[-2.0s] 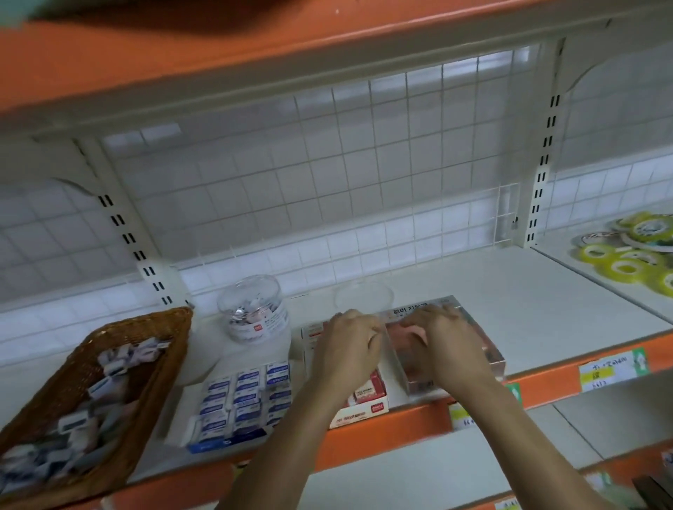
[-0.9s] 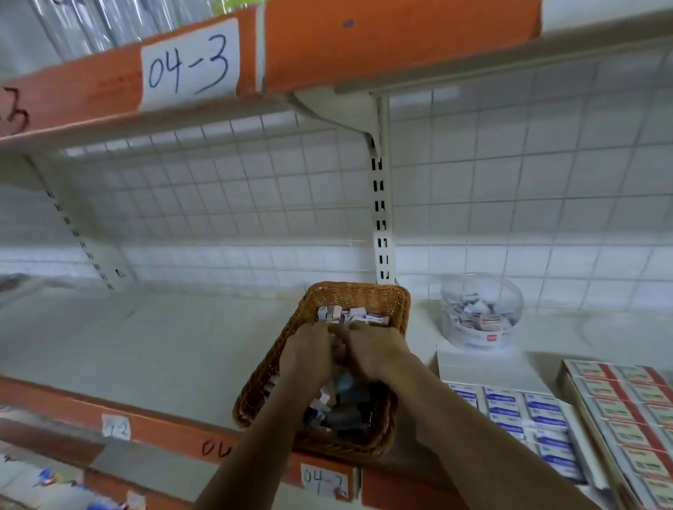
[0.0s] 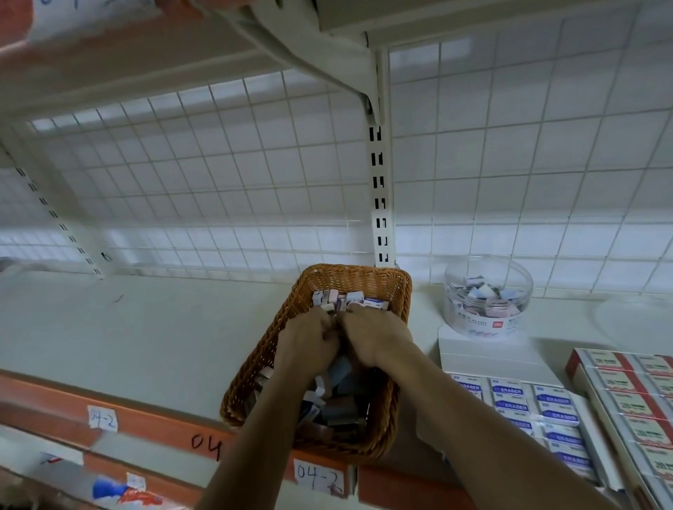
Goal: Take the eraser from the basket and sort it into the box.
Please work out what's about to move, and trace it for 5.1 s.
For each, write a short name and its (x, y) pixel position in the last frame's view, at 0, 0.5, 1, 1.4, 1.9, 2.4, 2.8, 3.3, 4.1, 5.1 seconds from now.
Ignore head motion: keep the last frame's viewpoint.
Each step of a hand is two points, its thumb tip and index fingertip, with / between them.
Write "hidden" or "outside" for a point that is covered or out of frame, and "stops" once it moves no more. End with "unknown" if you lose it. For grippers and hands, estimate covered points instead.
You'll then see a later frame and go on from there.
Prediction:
pink eraser: hidden (367, 304) (479, 310) outside outside outside outside hidden hidden hidden
left hand: (332, 326)/(330, 327) (356, 299)/(363, 290) (471, 313)/(474, 299) (648, 343)/outside outside outside outside outside (502, 341)/(498, 340) (327, 315)/(328, 290)
right hand: (354, 332)/(340, 318) (387, 285)/(400, 266) (526, 306)/(505, 283) outside outside outside outside outside (509, 354)/(498, 331) (364, 321)/(351, 300)

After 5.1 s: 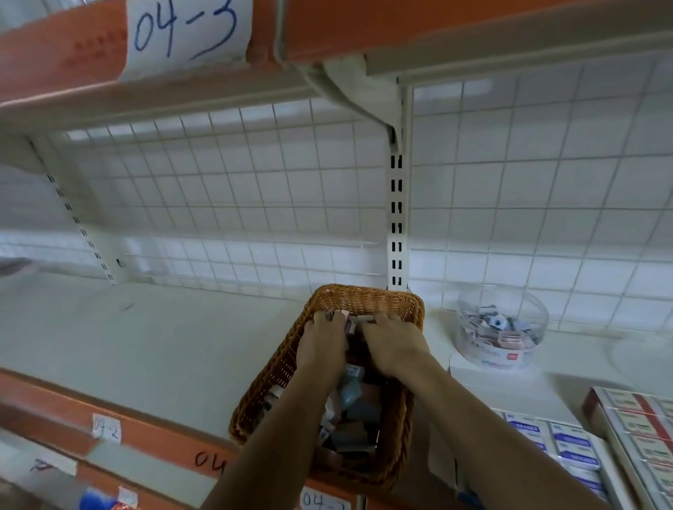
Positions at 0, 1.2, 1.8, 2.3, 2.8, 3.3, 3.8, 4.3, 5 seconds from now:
light blue eraser: hidden (486, 327) outside outside outside hidden hidden hidden outside
left hand: (338, 336)/(340, 310) (460, 316)/(473, 312) (633, 341)/(652, 359) outside outside outside outside outside outside
right hand: (375, 343)/(362, 321) (528, 316)/(507, 299) outside/(658, 352) outside outside outside outside outside outside

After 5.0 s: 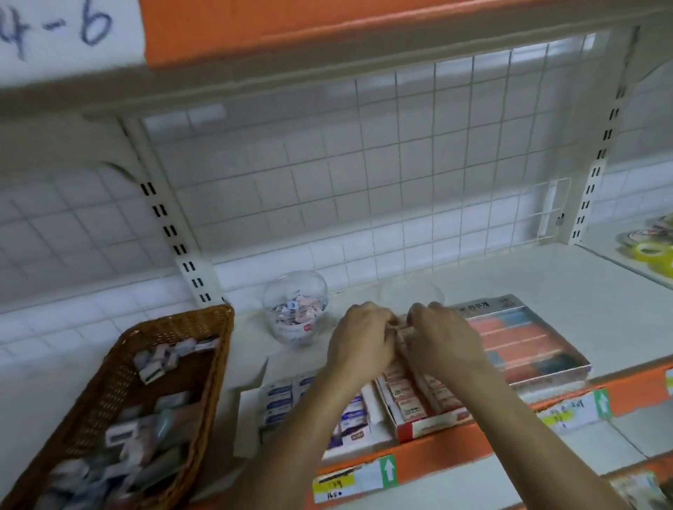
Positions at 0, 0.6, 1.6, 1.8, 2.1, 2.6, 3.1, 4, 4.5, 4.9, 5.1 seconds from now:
small white eraser: hidden hidden hidden hidden (175, 356) (240, 308) hidden hidden hidden hidden hidden
white eraser with blue sleeve: hidden hidden hidden hidden (186, 348) (266, 306) (326, 312) (341, 387) hidden hidden hidden
left hand: (390, 325)/(400, 315) (189, 359)/(191, 343) (167, 366)/(169, 333) (177, 361)/(178, 337) (173, 350)/(167, 352) (244, 312)/(237, 306) (272, 309)/(277, 295) (310, 364)/(317, 353) (306, 362)/(312, 351) (200, 344)/(206, 343) (167, 358)/(163, 338)
right hand: (410, 324)/(411, 317) (197, 360)/(188, 340) (189, 359)/(187, 341) (188, 360)/(182, 344) (191, 346)/(186, 336) (275, 314)/(263, 299) (319, 324)/(315, 303) (340, 393)/(326, 384) (314, 370)/(313, 371) (213, 351)/(196, 344) (183, 374)/(173, 349)

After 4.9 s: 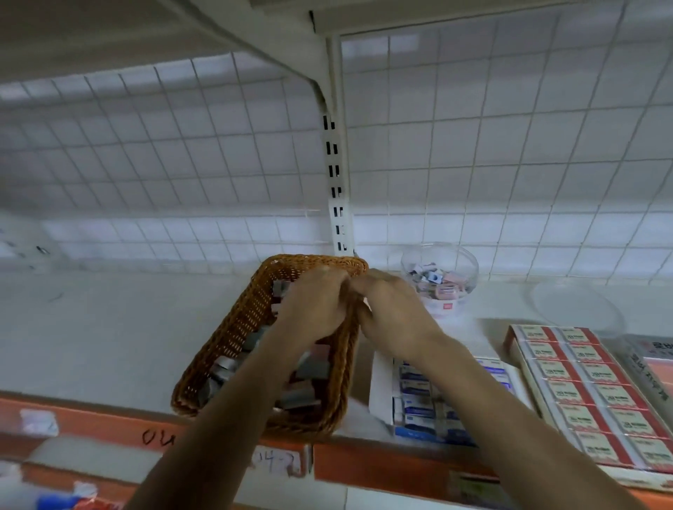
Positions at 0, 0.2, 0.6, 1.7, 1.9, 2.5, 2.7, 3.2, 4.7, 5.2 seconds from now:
small pink eraser: hidden hidden hidden (328, 260) (375, 258) (437, 265) stops
white eraser with blue sleeve: hidden hidden hidden (357, 264) (404, 278) (459, 357) (426, 387) hidden hidden hidden
small white printed eraser: (281, 288) (281, 288) (281, 288) (281, 288) (281, 288) (281, 288) (281, 288) (281, 288) hidden (337, 269)
white eraser with blue sleeve: hidden hidden hidden hidden (298, 299) (298, 299) (298, 299) (298, 299) (306, 285) (373, 274)
left hand: (343, 291)/(348, 292) (303, 294)/(300, 274) (295, 299)/(296, 291) (326, 256)/(332, 251) (382, 256)/(383, 254) (435, 312)/(449, 293) (410, 362)/(439, 339) (400, 351)/(430, 344) (286, 301)/(284, 285) (343, 272)/(344, 257)
right hand: (364, 303)/(346, 291) (320, 314)/(312, 288) (312, 306)/(304, 288) (357, 265)/(348, 246) (409, 280)/(395, 251) (451, 358)/(435, 341) (433, 390)/(414, 380) (407, 398)/(394, 393) (316, 284)/(314, 275) (377, 279)/(366, 266)

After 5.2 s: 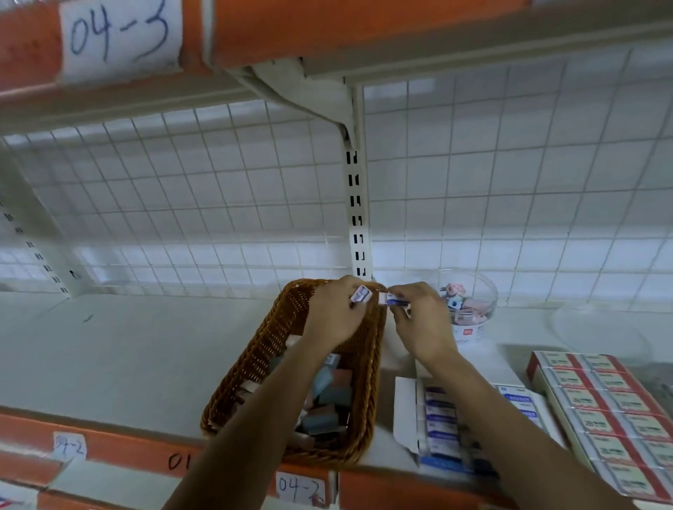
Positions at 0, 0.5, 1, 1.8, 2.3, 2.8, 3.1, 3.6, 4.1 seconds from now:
small white printed eraser: (360, 294) (443, 279) hidden hidden hidden hidden hidden hidden hidden
white eraser with blue sleeve: (394, 300) (491, 333) (494, 412) hidden hidden hidden hidden hidden hidden
small white eraser: (293, 341) (293, 341) (293, 341) (293, 341) (300, 341) (306, 342) (309, 343) (384, 304) hidden
light blue eraser with barcode: (331, 360) (331, 360) (331, 360) (331, 360) (331, 360) (365, 345) (385, 335) (420, 320) (560, 329)
left hand: (364, 297)/(365, 282) (445, 286)/(438, 264) (474, 391)/(483, 350) (429, 350)/(443, 330) (300, 349)/(303, 351) (306, 361)/(302, 350) (310, 341)/(311, 344) (387, 310)/(388, 308) (477, 288)/(476, 265)
right hand: (398, 304)/(387, 291) (490, 338)/(481, 319) (488, 412)/(473, 395) (454, 373)/(444, 374) (339, 371)/(324, 354) (335, 352)/(327, 350) (339, 354)/(325, 321) (423, 335)/(412, 301) (575, 334)/(550, 320)

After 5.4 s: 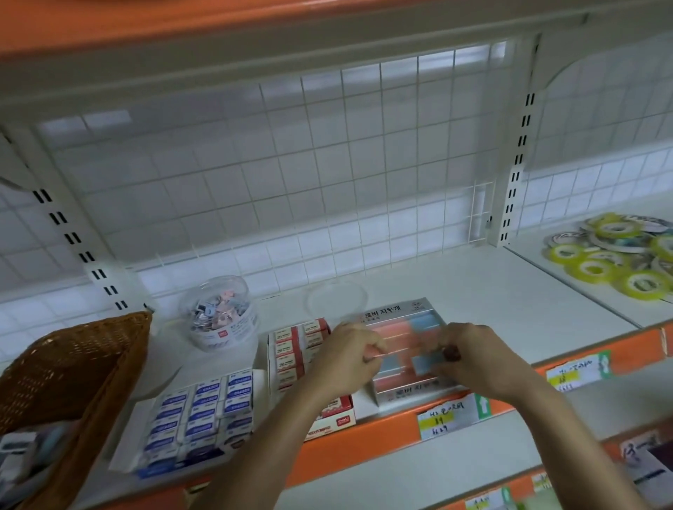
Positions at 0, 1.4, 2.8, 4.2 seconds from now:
left hand: (381, 355)/(390, 347) (346, 334)/(362, 338) (46, 437)/(54, 435) (220, 362)/(208, 338)
right hand: (435, 367)/(407, 353) (356, 343)/(356, 348) (43, 438)/(55, 421) (255, 360)/(238, 338)

